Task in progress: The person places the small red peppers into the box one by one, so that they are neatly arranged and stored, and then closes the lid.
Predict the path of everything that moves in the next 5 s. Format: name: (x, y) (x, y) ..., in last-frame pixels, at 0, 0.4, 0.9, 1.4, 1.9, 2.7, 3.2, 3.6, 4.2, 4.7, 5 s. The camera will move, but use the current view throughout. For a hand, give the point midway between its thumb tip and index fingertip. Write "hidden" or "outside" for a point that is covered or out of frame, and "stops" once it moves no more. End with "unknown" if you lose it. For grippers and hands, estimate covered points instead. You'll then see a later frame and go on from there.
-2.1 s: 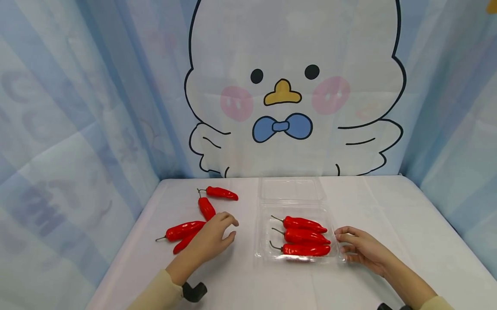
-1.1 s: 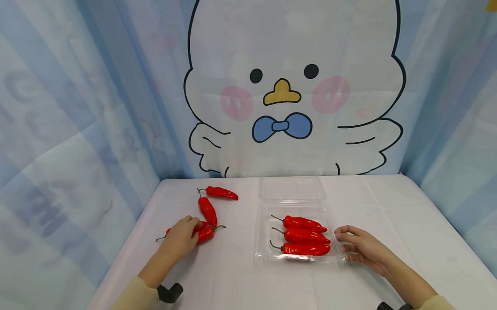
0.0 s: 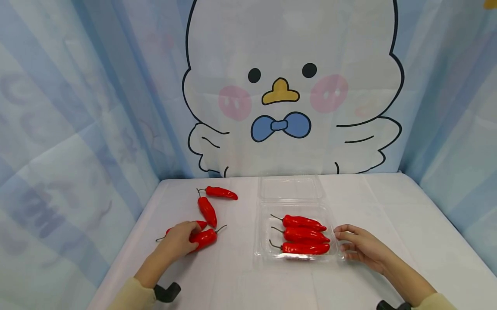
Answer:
small red pepper: (201, 239) (202, 241) (201, 241) (203, 235) (205, 233) (208, 228) (211, 231) (221, 228) (233, 226) (245, 227) (257, 228)
left hand: (202, 239) (202, 240) (203, 241) (206, 236) (209, 235) (213, 226) (217, 218) (223, 210) (233, 205) (241, 209) (247, 211)

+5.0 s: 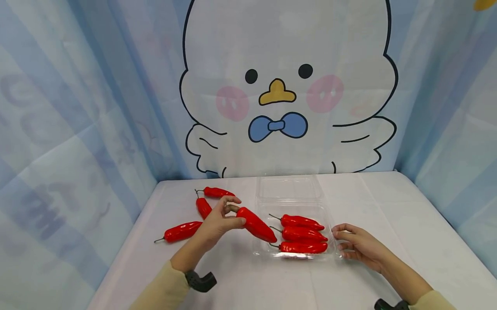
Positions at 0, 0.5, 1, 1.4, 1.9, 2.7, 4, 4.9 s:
small red pepper: (256, 225) (268, 236) (278, 230) (288, 230) (297, 234) (303, 240) (306, 241) (306, 243)
left hand: (245, 211) (257, 215) (266, 216) (271, 220) (281, 225) (291, 234) (291, 236) (275, 229)

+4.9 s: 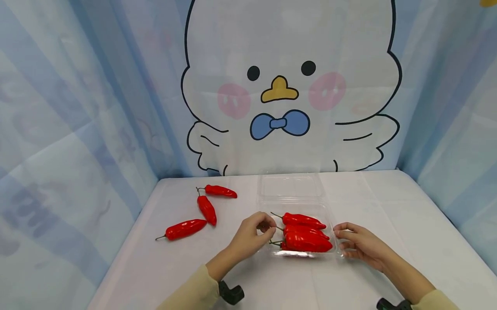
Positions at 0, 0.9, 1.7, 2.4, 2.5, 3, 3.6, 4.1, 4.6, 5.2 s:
small red pepper: (185, 229) (185, 229) (185, 229) (186, 227) (186, 228) (187, 230) (190, 231) (197, 229) (206, 227) (215, 222)
left hand: (277, 227) (231, 226) (186, 224) (178, 230) (177, 230) (179, 232) (182, 233) (189, 231) (196, 228) (204, 223)

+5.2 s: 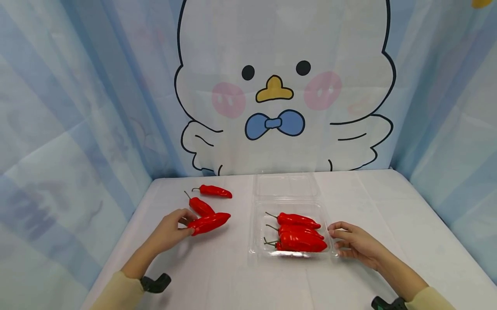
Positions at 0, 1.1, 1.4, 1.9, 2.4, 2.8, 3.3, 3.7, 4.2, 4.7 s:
small red pepper: (209, 223) (237, 221) (249, 222) (262, 225) (272, 226) (279, 226) (285, 225) (288, 224) (297, 225) (301, 227)
left hand: (199, 224) (227, 220) (237, 221) (250, 222) (259, 222) (267, 222) (272, 222) (272, 220) (283, 221) (288, 223)

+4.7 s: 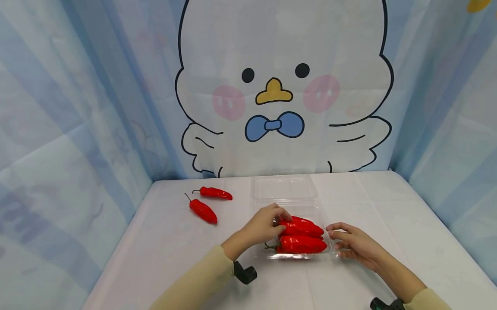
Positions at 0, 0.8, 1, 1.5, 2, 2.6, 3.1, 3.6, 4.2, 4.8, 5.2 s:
left hand: (288, 224) (289, 222) (286, 223) (276, 220) (261, 216) (236, 212) (214, 209) (196, 205) (196, 207) (197, 210) (201, 209)

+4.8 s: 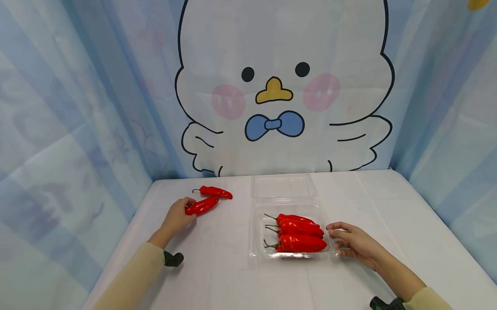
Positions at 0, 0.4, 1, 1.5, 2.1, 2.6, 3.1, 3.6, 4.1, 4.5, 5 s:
small red pepper: (202, 206) (205, 206) (213, 204) (223, 205) (235, 207) (243, 209) (253, 208) (264, 211) (272, 213) (278, 215) (286, 216)
left hand: (198, 209) (201, 208) (208, 207) (219, 207) (229, 209) (237, 211) (246, 211) (256, 210) (264, 211) (269, 213) (276, 214)

